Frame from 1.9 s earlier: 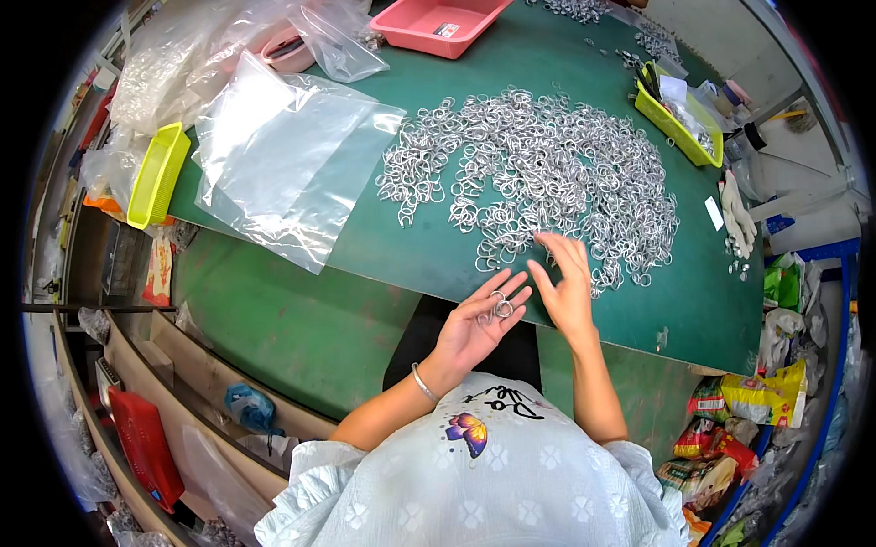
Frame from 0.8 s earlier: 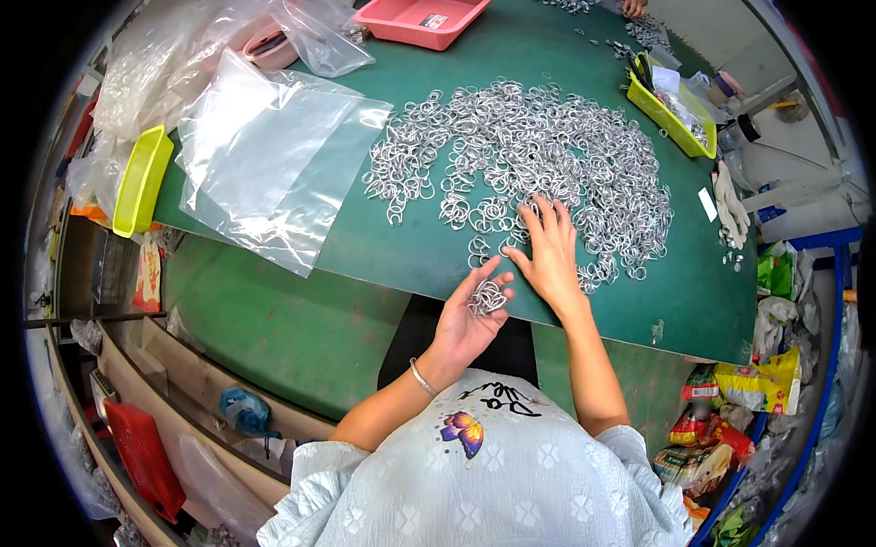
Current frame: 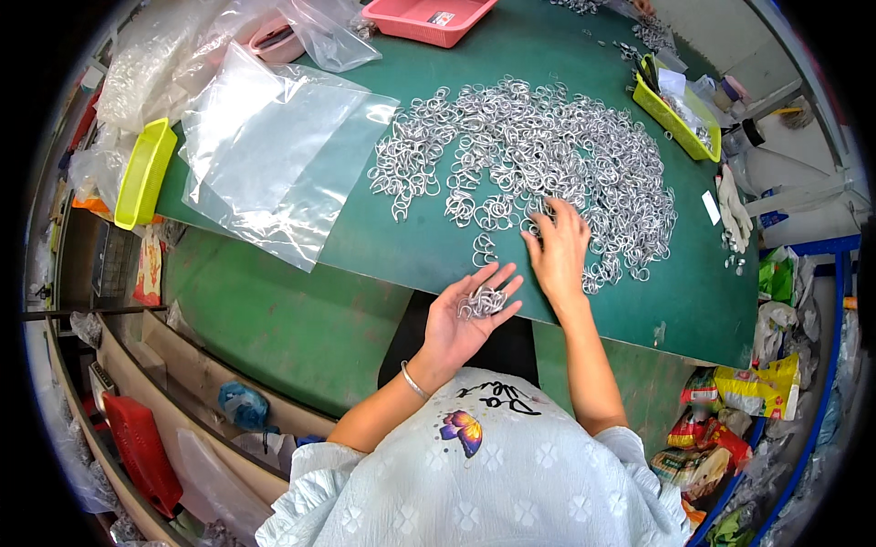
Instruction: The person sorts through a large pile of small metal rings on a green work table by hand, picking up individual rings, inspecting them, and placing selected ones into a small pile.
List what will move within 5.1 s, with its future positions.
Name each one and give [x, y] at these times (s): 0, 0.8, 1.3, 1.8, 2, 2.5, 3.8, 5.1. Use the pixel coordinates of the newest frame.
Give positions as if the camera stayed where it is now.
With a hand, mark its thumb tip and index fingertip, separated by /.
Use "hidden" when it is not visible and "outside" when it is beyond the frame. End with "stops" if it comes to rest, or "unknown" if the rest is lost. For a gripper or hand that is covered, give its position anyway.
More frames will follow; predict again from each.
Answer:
bunch of metal rings: [480, 302] [493, 302] [508, 310] [539, 285] [554, 279] [553, 279] [554, 265] [570, 246]
left hand: [470, 277]/[497, 263] [490, 290]/[505, 271] [509, 316]/[519, 281] [519, 259]/[544, 251] [527, 252]/[551, 244] [526, 254]/[548, 241] [546, 282]/[540, 232] [572, 258]/[578, 253]
right hand: [527, 237]/[535, 212] [563, 240]/[564, 221] [623, 229]/[622, 212] [610, 252]/[589, 238] [608, 265]/[581, 251] [609, 280]/[601, 254] [589, 261]/[573, 232] [581, 230]/[570, 213]

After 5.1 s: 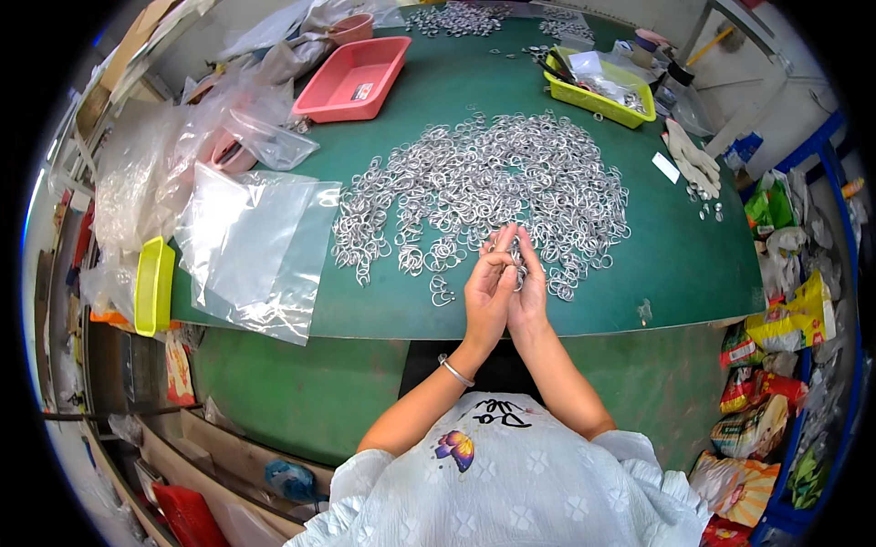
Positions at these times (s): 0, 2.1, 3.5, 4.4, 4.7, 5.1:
bunch of metal rings: [515, 260] [487, 295] [471, 273] hidden hidden hidden
bunch of metal rings: hidden hidden hidden hidden [455, 340] [408, 323]
left hand: [513, 270]/[516, 264] [470, 264]/[494, 263] [454, 243]/[482, 233] [418, 278]/[418, 254] [450, 310]/[476, 309] [425, 304]/[427, 290]
right hand: [525, 240]/[512, 229] [603, 275]/[601, 262] [532, 242]/[530, 243] [508, 270]/[515, 267] [467, 325]/[459, 314] [481, 262]/[487, 258]

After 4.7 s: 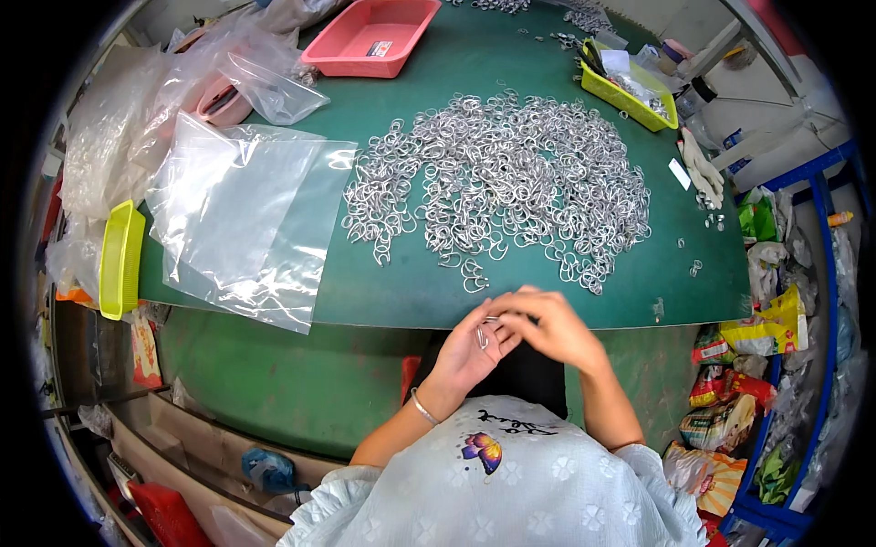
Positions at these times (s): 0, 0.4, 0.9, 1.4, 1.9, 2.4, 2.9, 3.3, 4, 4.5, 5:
bunch of metal rings: [486, 332] [436, 312] [434, 270] [447, 295] [446, 304] [449, 299] [446, 297] [438, 303] [443, 307] [447, 312] [445, 281]
left hand: [482, 299]/[510, 300] [456, 291]/[458, 275] [431, 262]/[435, 260] [433, 278]/[462, 268] [437, 269]/[467, 267] [445, 273]/[466, 261] [425, 257]/[464, 250] [426, 265]/[452, 265] [445, 288]/[465, 260] [451, 276]/[471, 273] [475, 272]/[468, 247]
right hand: [505, 317]/[497, 305] [512, 249]/[520, 245] [489, 249]/[494, 234] [503, 240]/[500, 237] [492, 217]/[498, 215] [473, 215]/[481, 215] [468, 258]/[470, 250] [482, 207]/[488, 195] [533, 208]/[535, 208] [531, 217]/[531, 224] [498, 243]/[489, 252]

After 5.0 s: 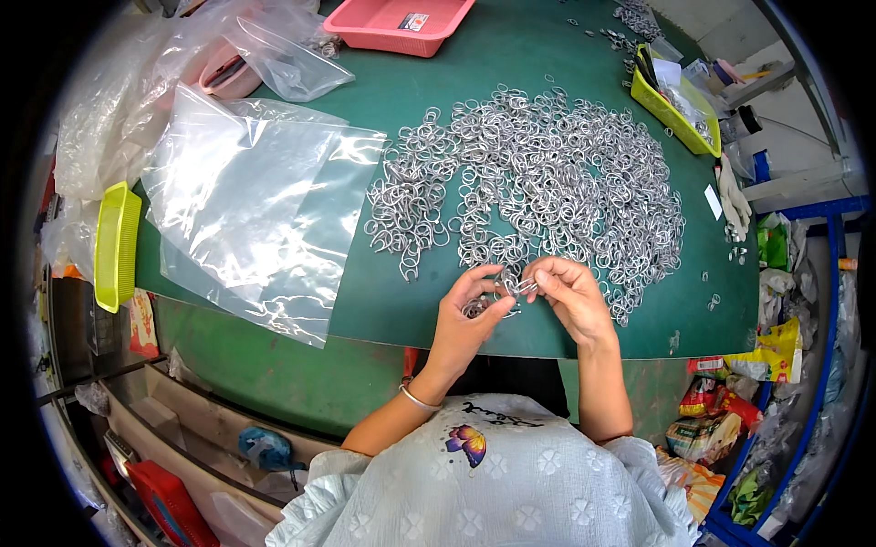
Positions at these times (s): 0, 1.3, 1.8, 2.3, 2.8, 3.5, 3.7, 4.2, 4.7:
bunch of metal rings: [476, 305] [450, 295] [445, 295] [462, 317] [477, 298] [478, 307] [473, 296] [483, 326] [484, 323]
left hand: [510, 300]/[503, 269] [478, 279]/[484, 277] [472, 278]/[481, 279] [477, 287]/[489, 278] [505, 292]/[507, 280] [495, 284]/[501, 271] [506, 290]/[507, 284] [503, 298]/[508, 289] [507, 300]/[507, 293]
right hand: [539, 274]/[527, 280] [527, 261]/[524, 264] [552, 245]/[534, 254] [569, 243]/[555, 250] [549, 255]/[538, 263] [556, 252]/[543, 261] [551, 257]/[538, 268] [534, 278]/[535, 278] [530, 292]/[530, 291]

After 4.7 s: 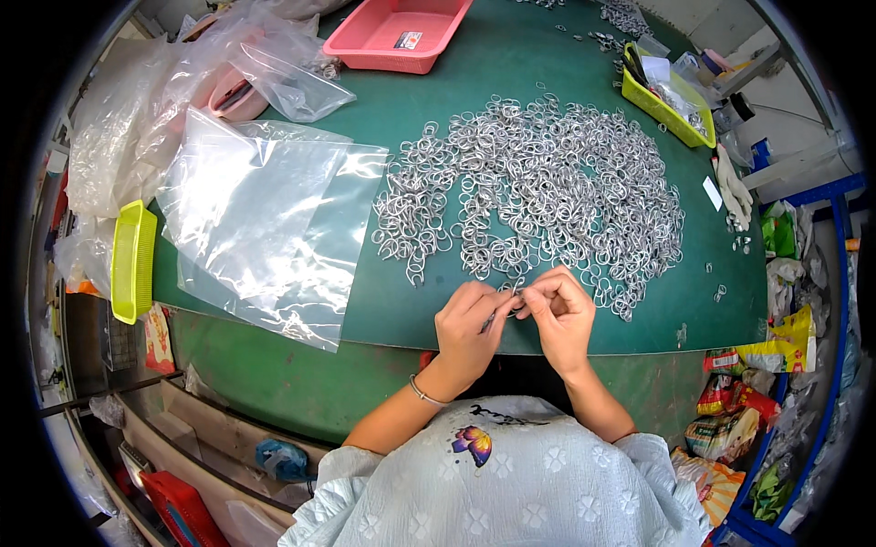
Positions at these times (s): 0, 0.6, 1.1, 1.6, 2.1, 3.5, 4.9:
bunch of metal rings: [487, 321] [426, 307] [487, 355] [479, 350] [475, 308] [476, 330] [480, 360]
open metal ring: [516, 298] [454, 289] stops
left hand: [508, 299]/[507, 292] [457, 299]/[450, 286] [493, 327]/[507, 324] [490, 320]/[502, 308] [503, 298]/[507, 286] [475, 298]/[493, 288] [492, 342]/[507, 315]
right hand: [528, 290]/[529, 288] [560, 285]/[551, 296] [506, 250]/[512, 241] [545, 249]/[540, 254] [540, 274]/[529, 278] [496, 282]/[497, 271] [590, 251]/[590, 246]

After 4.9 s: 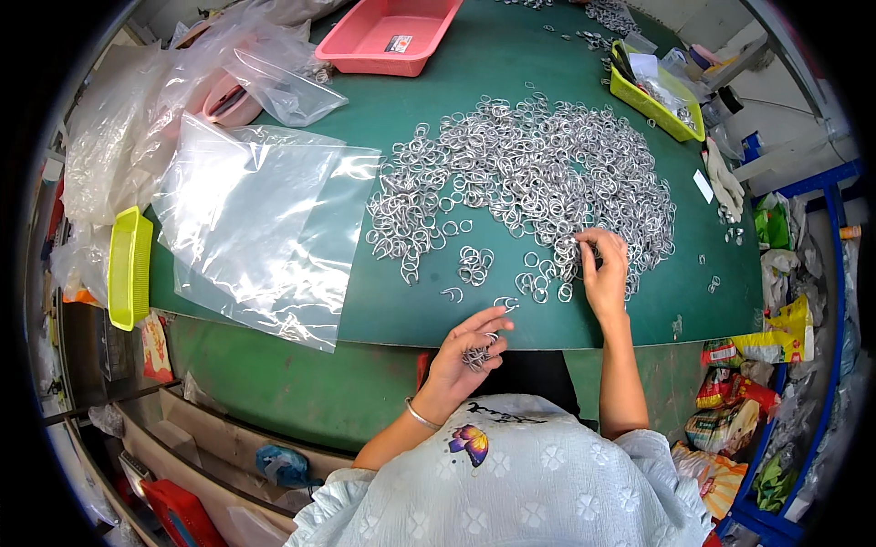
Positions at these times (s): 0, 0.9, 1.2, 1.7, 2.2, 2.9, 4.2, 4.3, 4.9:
bunch of metal rings: [476, 356] [479, 352] [472, 327] [475, 303] [483, 330] [472, 325] [449, 288] [449, 288] [416, 307]
clear plastic bag: [276, 238] [276, 238] [276, 238] [276, 238] [276, 238] [276, 238] [262, 239] [263, 239] [264, 253]
left hand: [488, 337]/[502, 310] [489, 331]/[500, 309] [501, 319]/[500, 292] [500, 289]/[503, 276] [478, 292]/[508, 294] [460, 292]/[486, 286] [357, 297]/[325, 273] [355, 296]/[324, 274] [319, 299]/[316, 298]
right hand: [582, 246]/[582, 240] [569, 220]/[568, 218] [564, 239]/[559, 241] [520, 282]/[519, 291] [511, 299]/[513, 300] [493, 312]/[485, 295] [453, 256]/[432, 252] [452, 257]/[432, 253] [407, 277]/[387, 278]

